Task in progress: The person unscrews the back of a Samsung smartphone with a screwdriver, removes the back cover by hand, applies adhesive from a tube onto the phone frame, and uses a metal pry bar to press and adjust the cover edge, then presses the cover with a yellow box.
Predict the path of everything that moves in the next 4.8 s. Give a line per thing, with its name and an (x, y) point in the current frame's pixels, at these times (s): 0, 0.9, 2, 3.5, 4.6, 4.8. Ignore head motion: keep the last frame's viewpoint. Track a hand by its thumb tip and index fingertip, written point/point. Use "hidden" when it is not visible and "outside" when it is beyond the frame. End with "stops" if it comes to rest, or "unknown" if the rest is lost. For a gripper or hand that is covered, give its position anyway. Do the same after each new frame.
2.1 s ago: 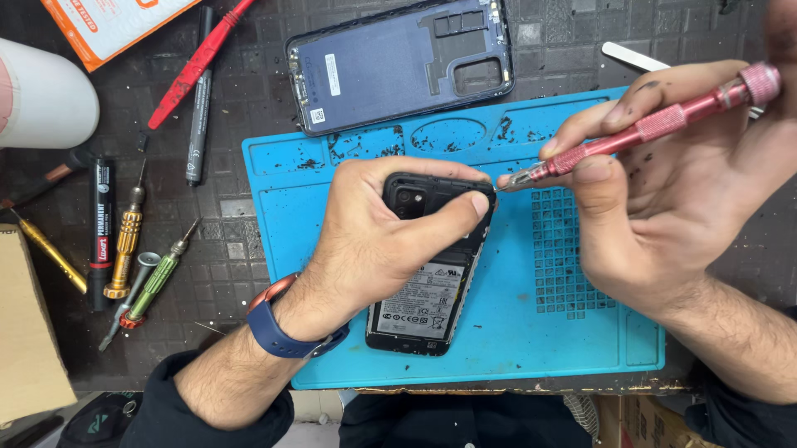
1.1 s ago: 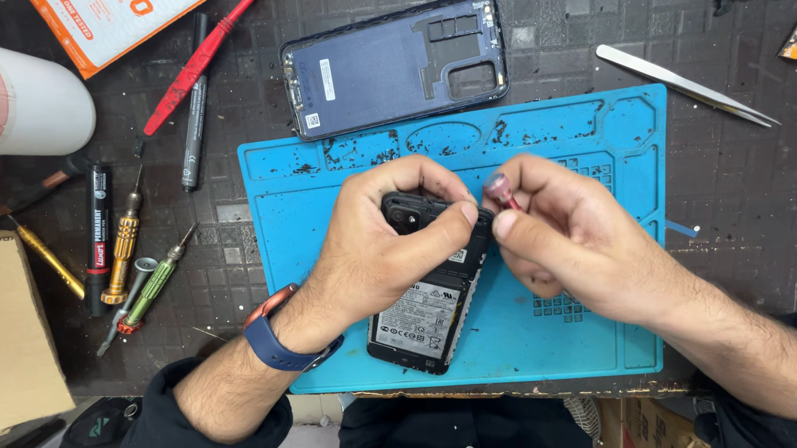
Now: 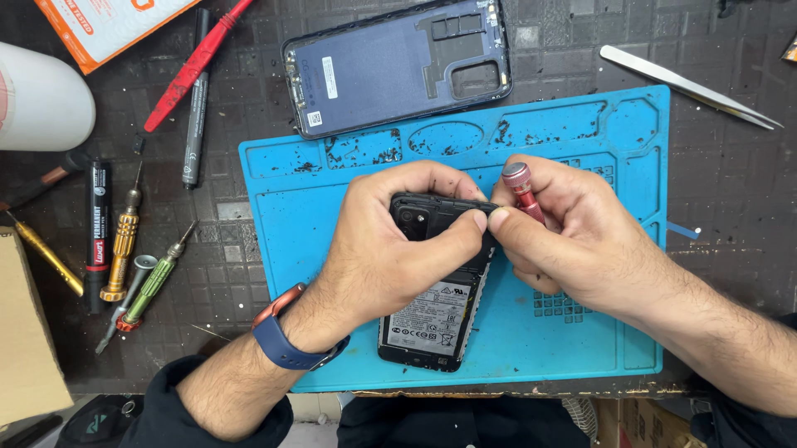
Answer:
black Samsung phone with exposed battery: (437, 284) (425, 290) (421, 295) (434, 288) (428, 295) (422, 300)
pink-red precision screwdriver: (529, 203) (651, 133) (593, 143) (584, 244) (558, 250) (540, 244)
right hand: (497, 219)/(509, 231) (673, 130)/(668, 103) (555, 152)/(650, 76) (577, 254)/(594, 220) (544, 244)/(613, 248) (530, 244)/(578, 244)

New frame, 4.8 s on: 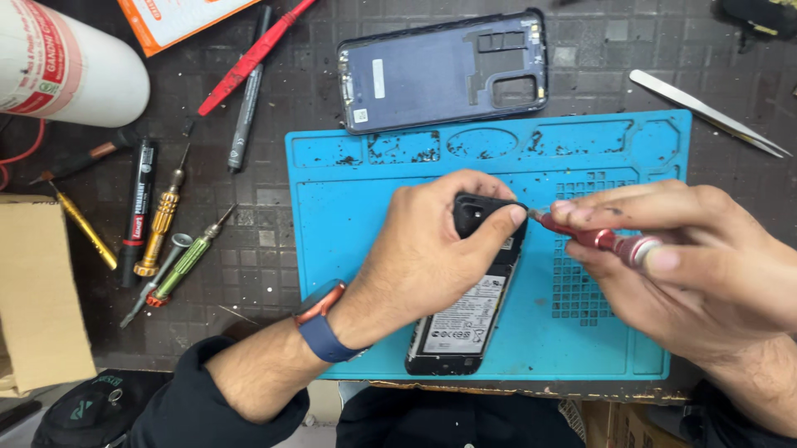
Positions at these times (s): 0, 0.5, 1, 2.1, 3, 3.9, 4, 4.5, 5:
black Samsung phone with exposed battery: (464, 286) (458, 287) (467, 283) (470, 282) (483, 280) (486, 278) (487, 276) (489, 289) (494, 293)
pink-red precision screwdriver: (590, 236) (584, 220) (597, 212) (612, 214) (624, 205) (630, 211) (647, 214) (636, 183) (590, 202)
left hand: (518, 214)/(506, 203) (508, 217)/(496, 204) (513, 213)/(499, 193) (522, 208)/(502, 187) (521, 199)/(498, 180) (518, 196)/(497, 188) (519, 196)/(498, 184) (521, 214)/(501, 184) (547, 258)/(522, 189)
right hand: (575, 238)/(632, 234) (560, 224)/(627, 208) (579, 225)/(659, 200) (591, 221)/(633, 195) (606, 206)/(709, 187) (617, 224)/(742, 210) (636, 223)/(769, 213) (645, 180)/(622, 148) (576, 209)/(564, 219)

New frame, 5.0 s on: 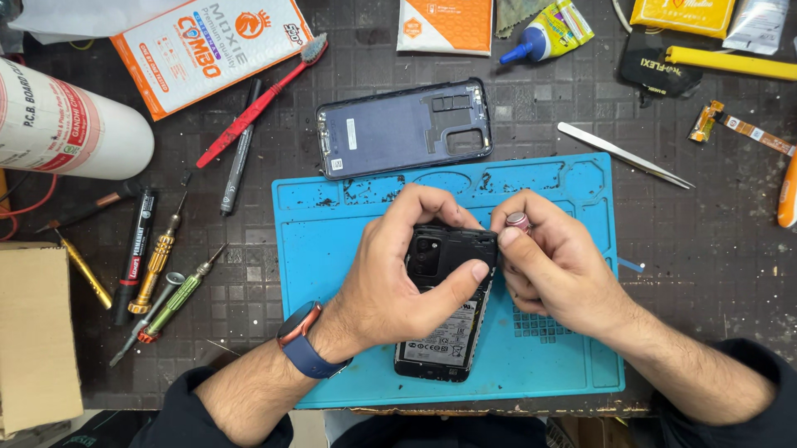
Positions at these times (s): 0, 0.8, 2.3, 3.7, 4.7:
black Samsung phone with exposed battery: (443, 305) (446, 302) (449, 296) (455, 294) (489, 312)
pink-red precision screwdriver: (518, 228) (519, 222) (521, 219) (520, 217) (586, 205)
left hand: (478, 272)/(454, 218) (424, 181)/(402, 159) unknown
right hand: (507, 234)/(501, 243) (501, 229)/(491, 244) (502, 226)/(492, 241) (500, 228)/(506, 245) (618, 194)/(596, 211)

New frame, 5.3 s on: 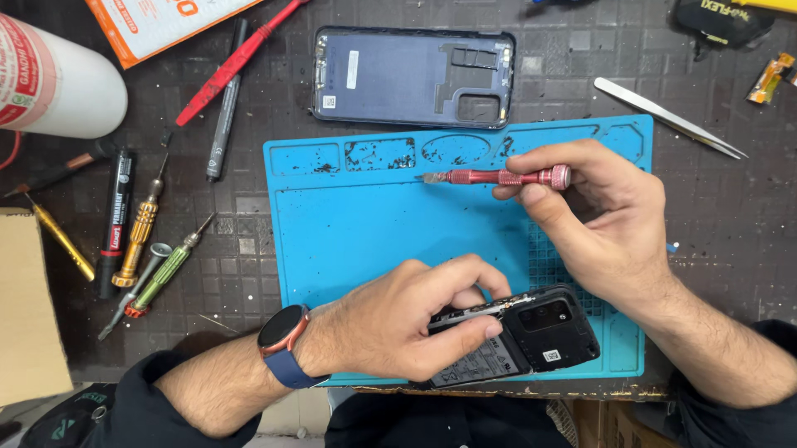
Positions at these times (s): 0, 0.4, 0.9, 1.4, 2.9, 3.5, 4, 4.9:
black Samsung phone with exposed battery: (501, 341) (495, 338) (453, 257) (423, 231) (427, 241) stops
pink-red precision screwdriver: (496, 178) (494, 173) (612, 110) (598, 118) (589, 146) (590, 143) (589, 143) (614, 148)
left hand: (490, 333)/(497, 300) (490, 326)/(497, 294) (443, 243)/(454, 207) (446, 248)/(433, 175) (432, 284)/(455, 194) (432, 282)/(457, 190) (468, 299)/(493, 184) (474, 294)/(505, 195)
right hand: (531, 190)/(522, 164) (526, 188)/(517, 164) (661, 122)/(639, 117) (661, 102)/(625, 103) (583, 143)/(624, 85) (587, 136)/(629, 85) (584, 136)/(623, 84) (606, 141)/(665, 105)

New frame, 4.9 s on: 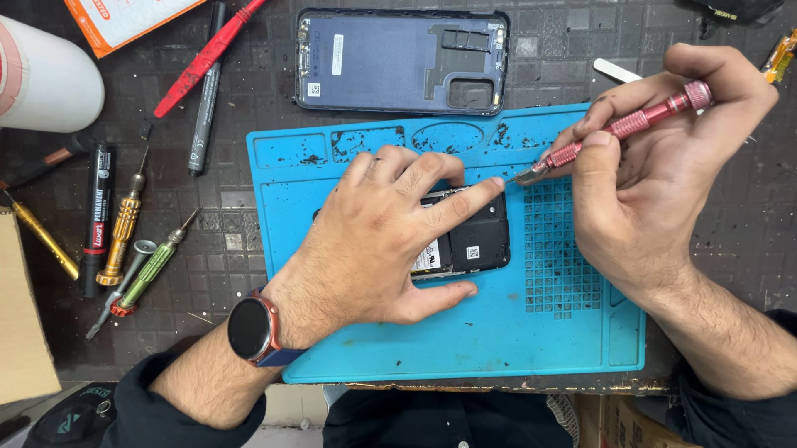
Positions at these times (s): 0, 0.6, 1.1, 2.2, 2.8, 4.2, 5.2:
pink-red precision screwdriver: (613, 132) (603, 136) (600, 140) (545, 204) (557, 213) (518, 335) (401, 385)
left hand: (465, 290)/(495, 185) (465, 289)/(494, 182) (460, 286)/(484, 179) (447, 302)/(463, 217) (451, 304)/(468, 214) (458, 220)/(458, 166) (452, 178)/(455, 158)
right hand: (605, 124)/(669, 82) (592, 132)/(657, 88) (584, 137)/(652, 93) (550, 207)/(612, 192) (537, 233)/(587, 215) (532, 317)/(502, 203) (421, 401)/(328, 319)

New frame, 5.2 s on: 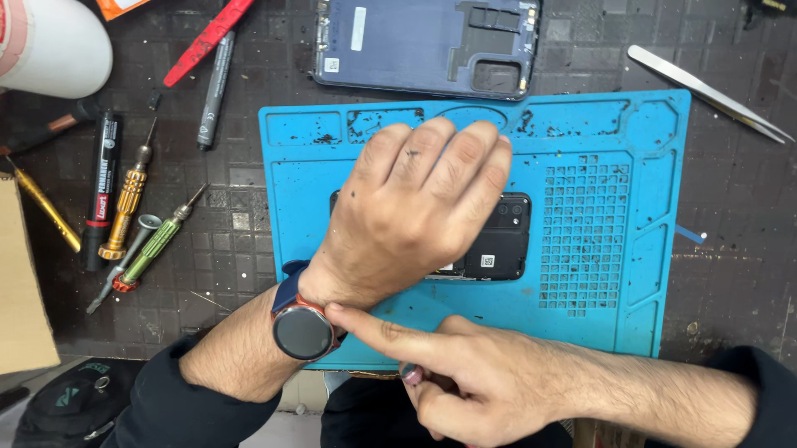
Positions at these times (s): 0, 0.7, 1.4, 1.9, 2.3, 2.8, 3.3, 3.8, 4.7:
pink-red precision screwdriver: (412, 376) (439, 412) (444, 434) (475, 407) (644, 218) (609, 215) (601, 241) (587, 241) (775, 23)
left hand: (480, 160)/(487, 139) (476, 175)/(481, 150) (475, 178)/(483, 151) (472, 183)/(477, 155) (492, 292)/(518, 200) (481, 291)/(513, 206) (481, 296)/(515, 206) (492, 294)/(520, 206) (483, 298)/(508, 182)
right hand: (432, 394)/(338, 304) (424, 373)/(335, 299) (418, 382)/(336, 303) (471, 397)/(437, 331) (651, 219)/(675, 205) (618, 208)/(682, 194) (592, 234)/(630, 227) (560, 256)/(615, 253) (775, 54)/outside

